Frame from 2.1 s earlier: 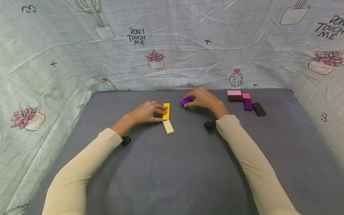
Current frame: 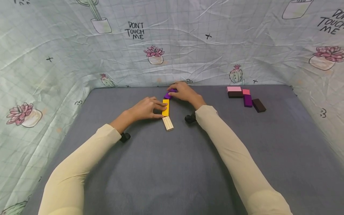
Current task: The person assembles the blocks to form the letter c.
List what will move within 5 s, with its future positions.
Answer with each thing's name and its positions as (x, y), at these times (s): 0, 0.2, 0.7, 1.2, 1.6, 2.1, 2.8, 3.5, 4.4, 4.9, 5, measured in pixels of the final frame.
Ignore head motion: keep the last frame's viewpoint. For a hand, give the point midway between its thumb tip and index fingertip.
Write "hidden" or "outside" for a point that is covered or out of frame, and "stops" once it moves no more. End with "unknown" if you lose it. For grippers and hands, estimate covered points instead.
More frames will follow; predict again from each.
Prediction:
left hand: (164, 114) (164, 114) (164, 113) (164, 113) (164, 113) (164, 113) (165, 108) (166, 104) stops

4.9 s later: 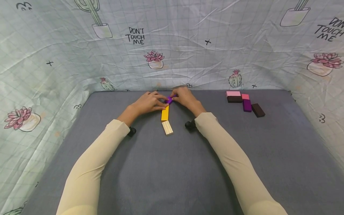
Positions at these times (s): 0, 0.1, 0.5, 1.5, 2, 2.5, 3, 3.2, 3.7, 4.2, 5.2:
dark brown block: (258, 110) (258, 110) (258, 110) (258, 110) (258, 110) (257, 111) (258, 111) (259, 112) (259, 113) (257, 115) (251, 111)
right hand: (170, 98) (170, 98) (171, 98) (222, 100) (257, 106) (258, 111) (259, 113) (258, 115) (256, 115) (253, 116) (247, 113)

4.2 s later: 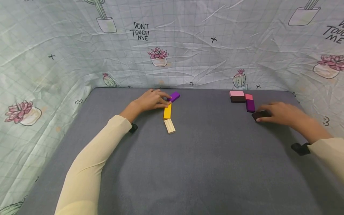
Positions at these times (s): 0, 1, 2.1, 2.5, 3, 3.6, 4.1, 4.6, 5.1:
dark brown block: (261, 115) (255, 112) (235, 105) (232, 104) (227, 104) (221, 104) (217, 103) (213, 103) (207, 101)
right hand: (257, 117) (251, 113) (231, 108) (227, 107) (223, 106) (219, 106) (215, 104) (211, 105) (204, 103)

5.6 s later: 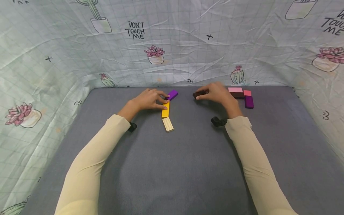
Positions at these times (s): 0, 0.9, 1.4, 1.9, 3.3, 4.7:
dark brown block: (199, 94) (185, 91) stops
right hand: (196, 96) (184, 92) stops

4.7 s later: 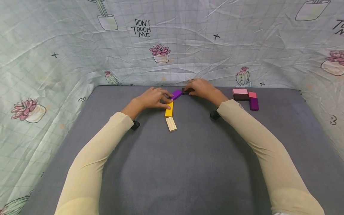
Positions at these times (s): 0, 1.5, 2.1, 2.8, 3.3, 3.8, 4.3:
right hand: (186, 92) (187, 91) (196, 91) (235, 96) (254, 106) (254, 107) (255, 110)

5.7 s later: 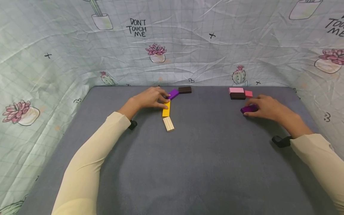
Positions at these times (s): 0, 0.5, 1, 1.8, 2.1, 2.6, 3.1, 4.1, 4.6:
dark purple block: (249, 109) (248, 110) (246, 111) (244, 114) (242, 116) (240, 118) (236, 119) (230, 121) (224, 124)
right hand: (245, 112) (245, 113) (242, 114) (241, 117) (239, 119) (237, 121) (233, 122) (227, 125) (221, 127)

